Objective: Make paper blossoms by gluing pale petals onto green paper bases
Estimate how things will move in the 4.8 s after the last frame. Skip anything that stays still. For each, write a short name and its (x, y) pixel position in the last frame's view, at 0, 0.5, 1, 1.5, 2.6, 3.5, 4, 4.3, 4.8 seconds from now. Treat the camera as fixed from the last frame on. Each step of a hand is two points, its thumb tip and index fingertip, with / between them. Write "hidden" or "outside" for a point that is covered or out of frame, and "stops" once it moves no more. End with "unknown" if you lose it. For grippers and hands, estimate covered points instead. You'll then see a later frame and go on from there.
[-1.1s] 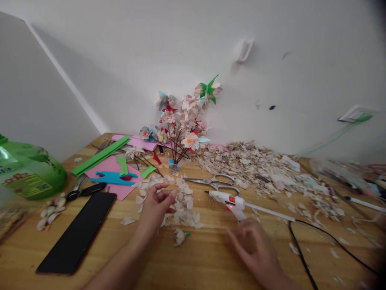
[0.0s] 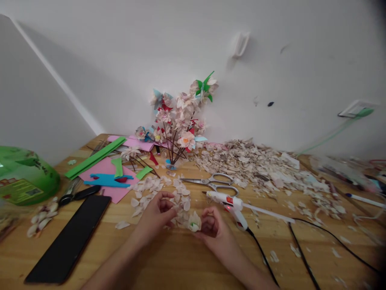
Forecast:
pale blossom with green paper base: (194, 223) (198, 236) (202, 246) (203, 246) (209, 226) (202, 220) (206, 217) (212, 228) (218, 238)
pale petal: (177, 208) (180, 209) (197, 236) hidden hidden hidden hidden hidden hidden
left hand: (181, 207)/(174, 198) (184, 209)/(178, 198) (189, 237)/(200, 228) (188, 241)/(202, 235) (181, 250)/(190, 197) (185, 248)/(188, 197) (185, 242)/(186, 195) (192, 245)/(185, 194) (191, 248)/(184, 199)
right hand: (194, 232)/(203, 219) (200, 230)/(204, 217) (214, 237)/(199, 233) (214, 235)/(200, 234) (208, 227)/(219, 219) (203, 223)/(214, 214) (207, 220)/(217, 212) (216, 222)/(224, 227) (222, 229)/(225, 249)

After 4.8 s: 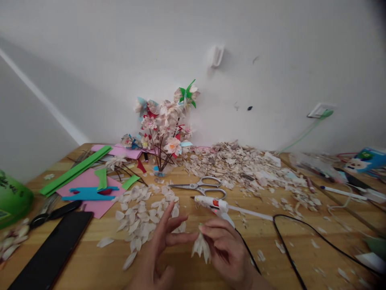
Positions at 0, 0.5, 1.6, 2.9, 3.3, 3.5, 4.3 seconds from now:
pale blossom with green paper base: (201, 246) (198, 244) (163, 257) (167, 265) stops
pale petal: hidden hidden hidden hidden hidden (155, 226) (174, 237)
left hand: (176, 260)/(169, 207) (171, 267)/(171, 208) (137, 195)/(132, 187) (139, 238)/(159, 209) (146, 228)/(154, 203) (156, 226)/(155, 202) (171, 235)/(165, 216)
right hand: (208, 236)/(210, 256) (204, 231)/(206, 239) (186, 263)/(169, 246) (198, 220)/(184, 225) (197, 219)/(185, 223) (185, 224)/(182, 223) (180, 230)/(186, 221)

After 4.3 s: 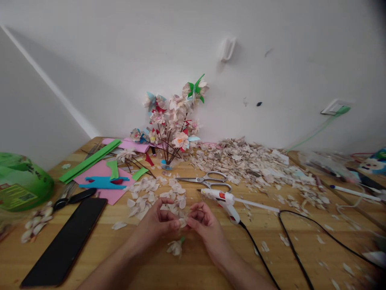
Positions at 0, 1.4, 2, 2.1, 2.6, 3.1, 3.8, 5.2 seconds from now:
white hot glue gun: (221, 197) (221, 197) (221, 197) (221, 197) (218, 206) (207, 218) (207, 218) hidden
pale petal: (182, 223) (181, 218) (170, 207) (171, 207) stops
left hand: (180, 221)/(173, 205) (181, 220)/(173, 195) (172, 207)/(160, 193) stops
right hand: (188, 217)/(193, 210) (184, 220)/(190, 214) (233, 221)/(239, 225) (229, 213)/(237, 213) (210, 214)/(208, 207) (201, 227)/(202, 225) (200, 228)/(202, 223) unknown

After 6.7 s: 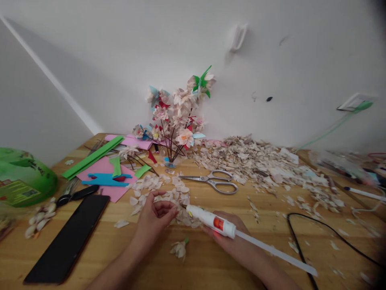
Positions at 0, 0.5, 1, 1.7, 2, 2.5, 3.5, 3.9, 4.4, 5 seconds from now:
white hot glue gun: (212, 221) (228, 201) stops
pale blossom with green paper base: (179, 249) (179, 249) (179, 249) (178, 248) (181, 242) (193, 233) (187, 248) (186, 249) (188, 248) (193, 225)
pale petal: (178, 206) (172, 205) (167, 205) (170, 209) (167, 207) (171, 212) (182, 238) hidden hidden hidden
left hand: (179, 207)/(165, 194) (173, 206)/(160, 193) (170, 204)/(155, 193) (171, 209)/(158, 197) (168, 205)/(155, 194) (172, 213)/(165, 193) (175, 239)/(182, 210) (175, 242)/(186, 215) (175, 246)/(184, 210) (172, 249)/(174, 199)
right hand: (206, 225)/(210, 234) (221, 207)/(219, 201) (234, 220)/(235, 205) (196, 246)/(186, 243) (187, 239)/(193, 230) (187, 238)/(198, 223) (200, 236)/(193, 238) (200, 235)/(190, 238) (198, 235)/(193, 237) (195, 230)/(207, 219)

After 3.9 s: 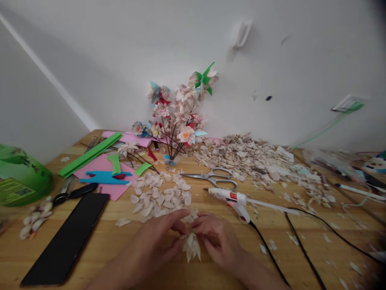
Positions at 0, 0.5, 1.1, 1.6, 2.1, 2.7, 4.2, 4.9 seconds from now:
pale blossom with green paper base: (192, 246) (193, 245) (197, 223) (195, 221) (194, 222) (197, 228) (186, 249) (185, 250)
left hand: (180, 239)/(191, 212) (180, 243)/(189, 208) (177, 246)/(177, 197) (175, 245)/(177, 196) (174, 247)/(176, 194) (180, 246)/(178, 196) (146, 187)/(145, 179) (153, 192)/(142, 180)
right hand: (203, 232)/(195, 235) (201, 232)/(198, 234) (198, 227)/(210, 216) (194, 229)/(206, 214) (197, 227)/(207, 216) (200, 220)/(208, 219) (202, 234)/(197, 217) (198, 213)/(194, 202)

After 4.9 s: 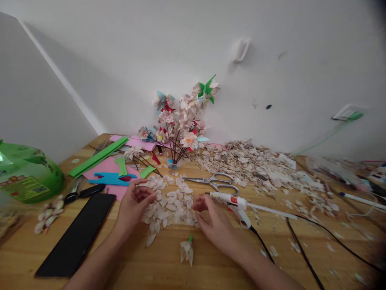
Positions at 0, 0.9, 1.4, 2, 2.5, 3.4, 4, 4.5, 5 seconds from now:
left hand: (158, 193)/(148, 182) (150, 194)/(147, 182) (166, 208)/(170, 193) (170, 208)/(166, 192) (154, 195)/(150, 183) (170, 201)/(161, 191) (171, 204)/(165, 191) (167, 205)/(161, 190) (173, 207)/(165, 193)
right hand: (200, 216)/(196, 204) (198, 222)/(189, 207) (191, 200)/(185, 188) (185, 205)/(185, 191) (183, 197)/(173, 185) (176, 204)/(183, 190) (179, 204)/(175, 191) (185, 203)/(187, 189) (187, 205)/(188, 192)

